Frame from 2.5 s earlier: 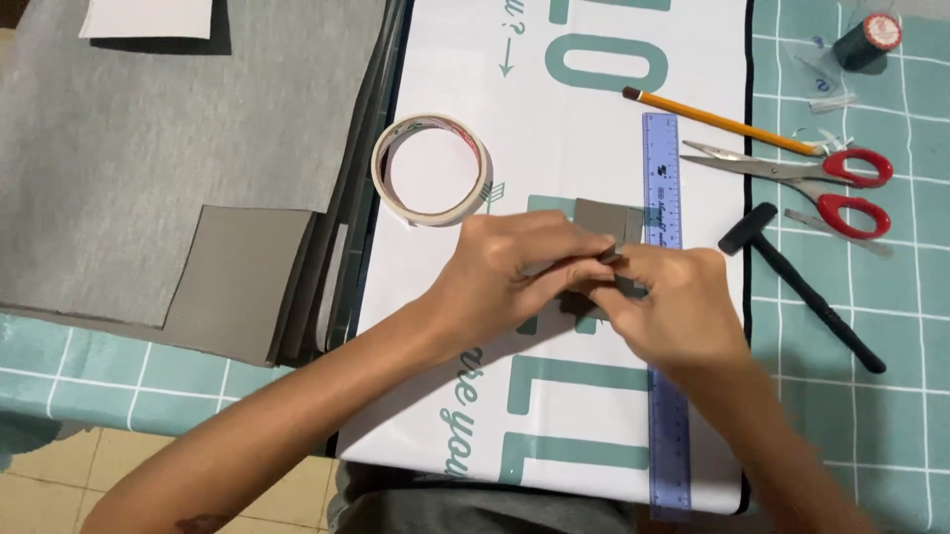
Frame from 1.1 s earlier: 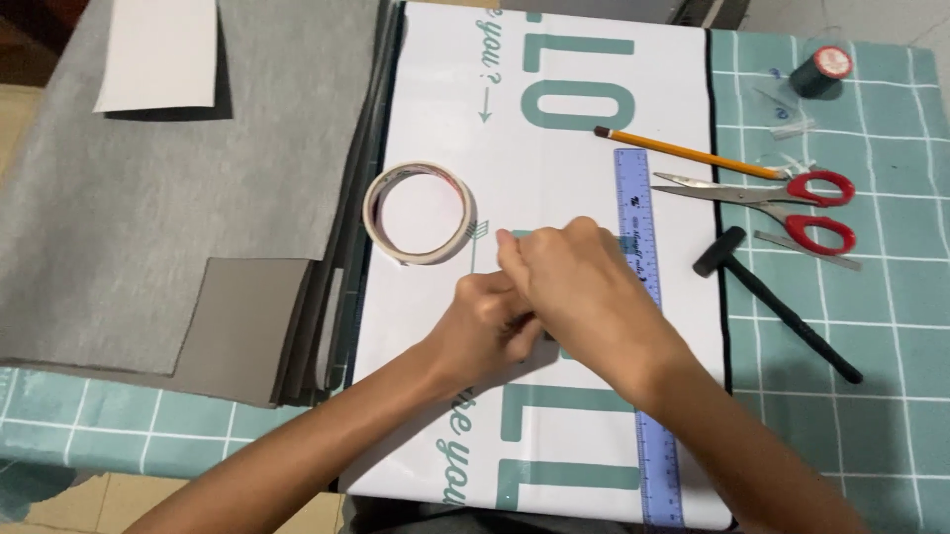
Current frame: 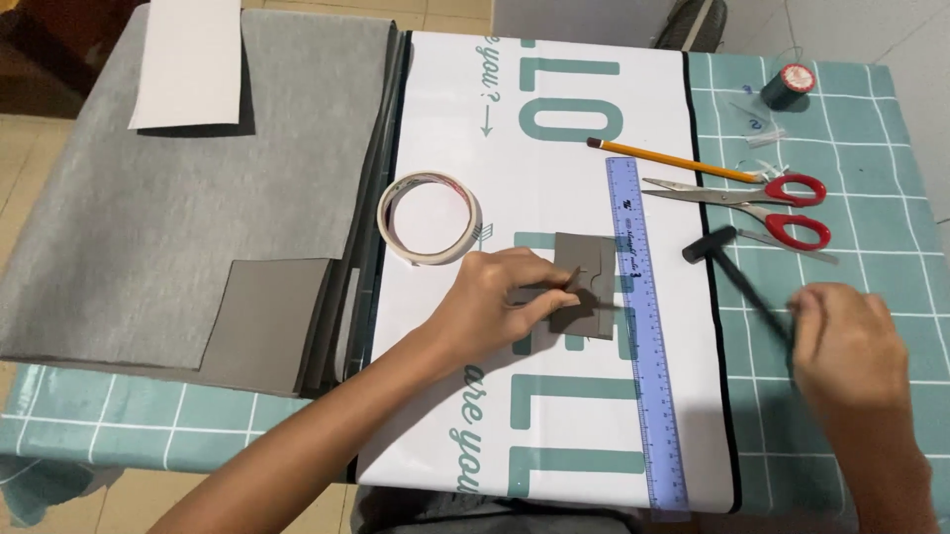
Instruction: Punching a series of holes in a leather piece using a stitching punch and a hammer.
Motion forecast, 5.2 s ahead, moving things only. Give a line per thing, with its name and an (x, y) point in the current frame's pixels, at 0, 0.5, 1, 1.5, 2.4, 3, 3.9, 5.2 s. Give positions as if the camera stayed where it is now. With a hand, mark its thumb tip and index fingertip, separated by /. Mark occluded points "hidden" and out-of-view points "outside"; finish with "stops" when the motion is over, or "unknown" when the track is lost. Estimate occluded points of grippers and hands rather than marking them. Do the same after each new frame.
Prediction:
metal stitching punch: (572, 277) (571, 278) (575, 285) (570, 284) (588, 279) (581, 276) (579, 279) (596, 281)
black hammer: (750, 291) (742, 286) (665, 287) (665, 308) (703, 281) (683, 284) (660, 289) (738, 280)
right hand: (800, 303)/(798, 298) (755, 331)/(764, 306) (727, 324)/(710, 273) (732, 352)/(735, 325) (748, 331)/(733, 292) (734, 352)/(727, 351) (740, 348)/(707, 327) (567, 282)/(562, 279)

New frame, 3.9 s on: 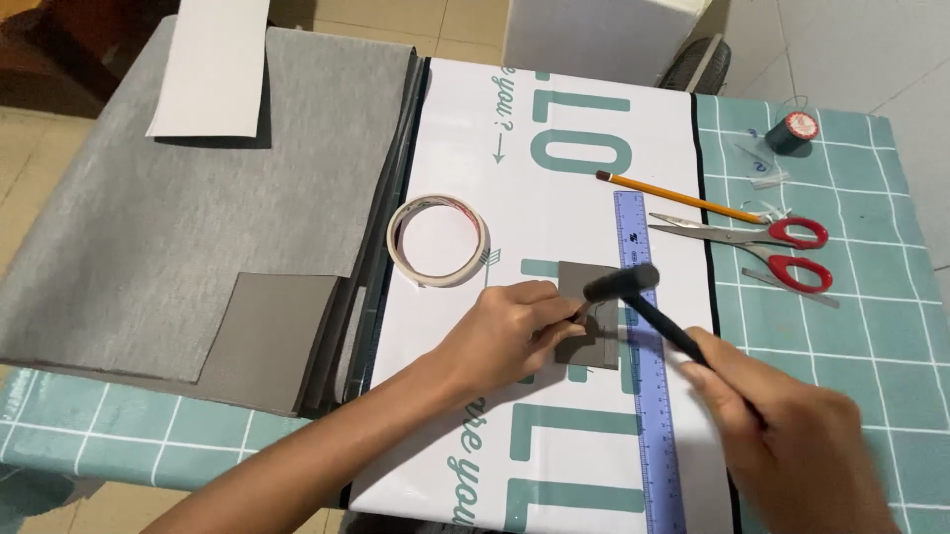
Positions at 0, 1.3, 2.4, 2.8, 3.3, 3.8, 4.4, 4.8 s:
small gray leather piece: (589, 316) (589, 316) (608, 287) (604, 309) (619, 269) (637, 262) (639, 276) (596, 297)
metal stitching punch: (583, 310) (601, 314) (679, 281) (647, 305) (705, 317) (693, 344) (673, 349) (608, 314)
black hammer: (663, 323) (738, 314) stops
left hand: (577, 327)/(575, 321) (565, 328)/(566, 327) (577, 348)/(611, 305) (573, 343)/(618, 310) (568, 327)/(602, 286) (557, 307)/(599, 297) (542, 305)/(587, 303) (534, 298)/(529, 301)
right hand: (742, 388)/(709, 364) (573, 314)/(568, 310) (676, 283)/(668, 274) (668, 296)/(657, 292) (649, 311)/(662, 308) (631, 310)/(641, 319) (615, 313)/(627, 318) (581, 315)/(581, 308)

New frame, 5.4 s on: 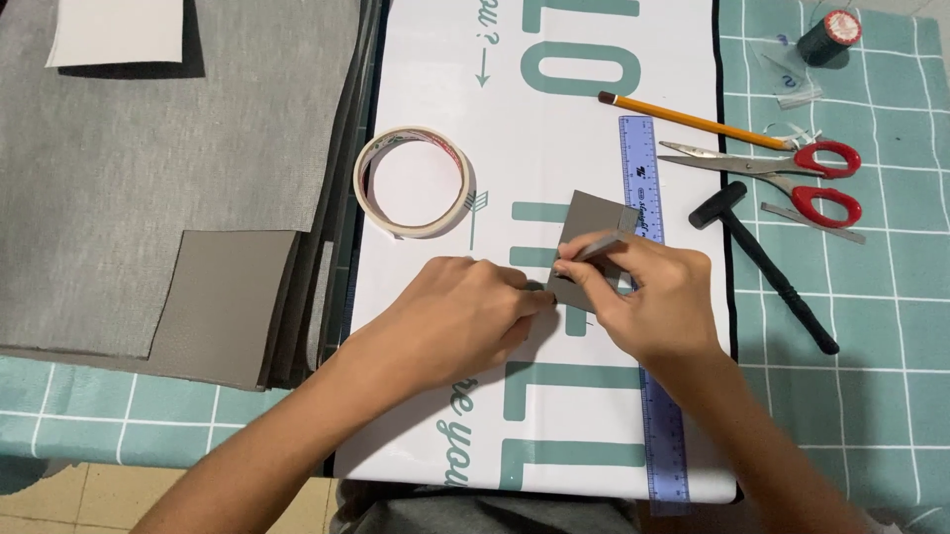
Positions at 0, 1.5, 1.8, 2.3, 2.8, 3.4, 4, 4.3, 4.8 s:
small gray leather piece: (594, 249) (585, 231) (585, 224) (576, 221) (584, 219) (584, 219) (595, 235) (588, 221) (587, 227)
metal stitching punch: (594, 248) (648, 248) (638, 248) (639, 255) (600, 247) (594, 243) (619, 250) (651, 260) (627, 300)
left hand: (519, 316)/(535, 305) (531, 216)/(514, 282) (521, 222)/(540, 280) (501, 217)/(553, 247) (575, 258)/(583, 200) (594, 247)/(599, 225) (584, 252)/(588, 214) (559, 235)/(566, 237) (555, 250)/(561, 247)
right hand: (570, 259)/(565, 251) (588, 248)/(596, 239) (581, 251)/(587, 244) (580, 254)/(587, 248) (572, 262)/(563, 255) (576, 263)/(571, 277) (574, 259)/(577, 259) (584, 255)/(596, 245) (576, 267)/(578, 271)

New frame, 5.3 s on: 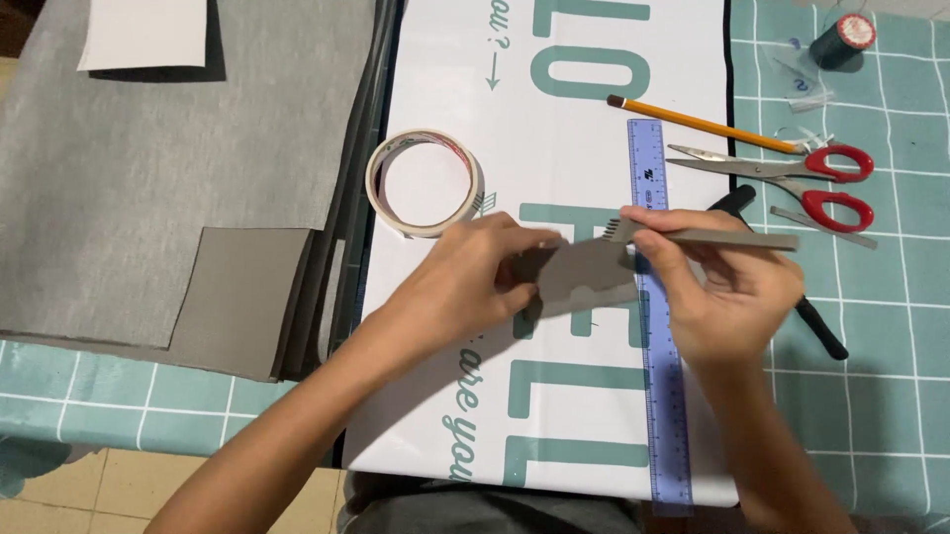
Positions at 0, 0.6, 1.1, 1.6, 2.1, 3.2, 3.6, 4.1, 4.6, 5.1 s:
small gray leather piece: (573, 271) (559, 264) (573, 266) (598, 279) (606, 275) stops
metal stitching punch: (704, 237) (682, 232) (686, 218) (674, 290) (643, 322) (641, 325) (641, 324) (640, 325) (636, 323) (644, 313)
left hand: (521, 288)/(563, 240) (521, 306)/(495, 292) (553, 352)/(526, 302) (598, 387)/(586, 333) (610, 389)/(596, 336) stops
right hand: (636, 227)/(645, 218) (624, 232)/(634, 212) (642, 223)/(642, 209) (613, 305)/(621, 284) (598, 329)/(597, 311) (597, 330)/(594, 314) (596, 329)/(593, 313) (594, 330)/(591, 314) (595, 325)/(591, 313) (596, 323)/(597, 306)

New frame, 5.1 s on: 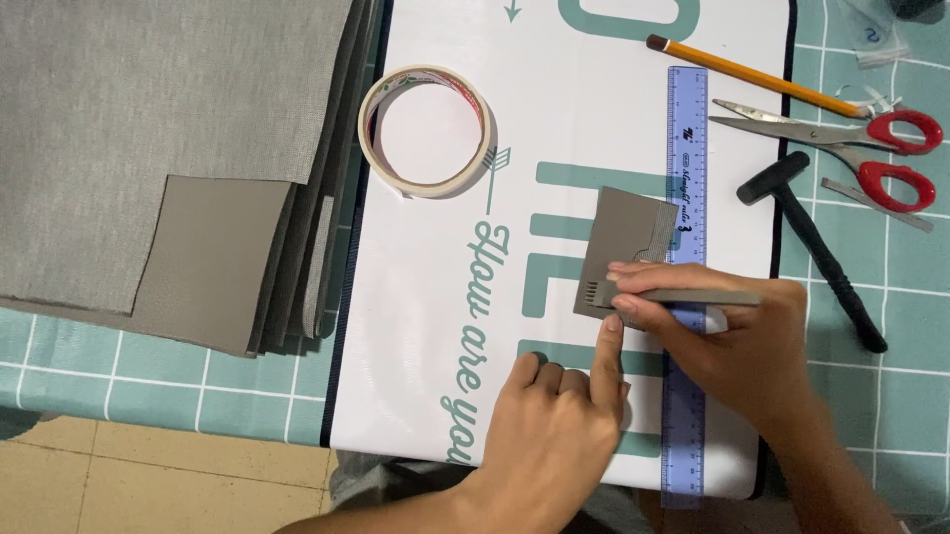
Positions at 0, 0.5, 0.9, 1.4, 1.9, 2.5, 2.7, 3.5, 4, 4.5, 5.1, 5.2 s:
metal stitching punch: (674, 297) (668, 304) (665, 307) (647, 297) (623, 288) (652, 302) (646, 304) (630, 309) (637, 298) (622, 297) (606, 303) (617, 287)
black hammer: (809, 237) (809, 237) (809, 237) (809, 237) (809, 237) (809, 237) (809, 237) (809, 237) (807, 230) (817, 321) (752, 294) (689, 287)
left hand: (618, 376)/(611, 318) (618, 374)/(611, 316) (616, 374)/(612, 317) (617, 376)/(607, 317) (593, 328)/(589, 286) (648, 308)/(665, 279) (640, 305)/(654, 289) (620, 288)/(629, 281) (618, 304)/(629, 285) (604, 308)/(614, 289) (594, 308)/(604, 298) (595, 310)/(604, 299)
right hand: (617, 305)/(619, 285) (615, 308)/(613, 293) (617, 306)/(610, 298) (603, 304)/(605, 291) (598, 291)/(595, 299) (632, 299)/(638, 314) (616, 300)/(611, 291) (585, 307)/(594, 290) (809, 256)/(846, 237) (850, 398)/(814, 331) (858, 364)/(786, 315) (877, 355)/(832, 315)

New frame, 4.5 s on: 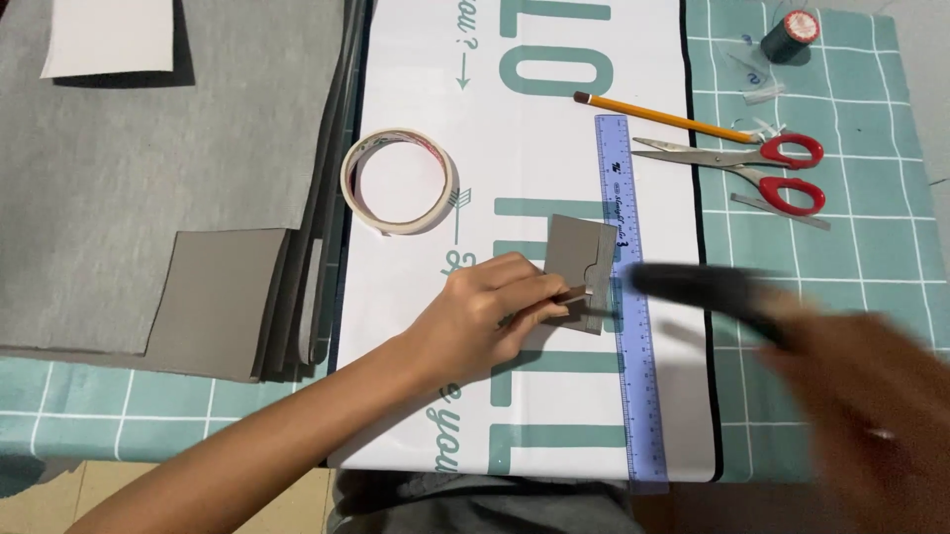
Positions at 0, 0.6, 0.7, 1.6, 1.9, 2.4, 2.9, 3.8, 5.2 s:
small gray leather piece: (579, 273) (579, 273) (579, 273) (579, 273) (579, 273) (579, 273) (579, 273) (580, 225) (575, 222)
metal stitching punch: (573, 294) (561, 301) (569, 287) (567, 302) (570, 296) (579, 288) (584, 293) (657, 320) (625, 332)
black hammer: (720, 294) (685, 287) (648, 294) (724, 285) (750, 236) (759, 242) stops
left hand: (560, 306)/(565, 288) (553, 307)/(559, 297) (553, 309)/(559, 298) (553, 308)/(559, 294) (558, 309)/(561, 294) (555, 304)/(567, 286) (554, 306)/(557, 298) (539, 263)/(562, 270) (530, 247)/(549, 270)
right hand: (749, 350)/(717, 301) (775, 334)/(714, 300) (809, 334)/(769, 305) (738, 356)/(707, 313) (776, 274)/(763, 239) (553, 306)/(562, 270) (561, 285)/(556, 283) (573, 295)/(597, 284) (563, 294)/(568, 289)

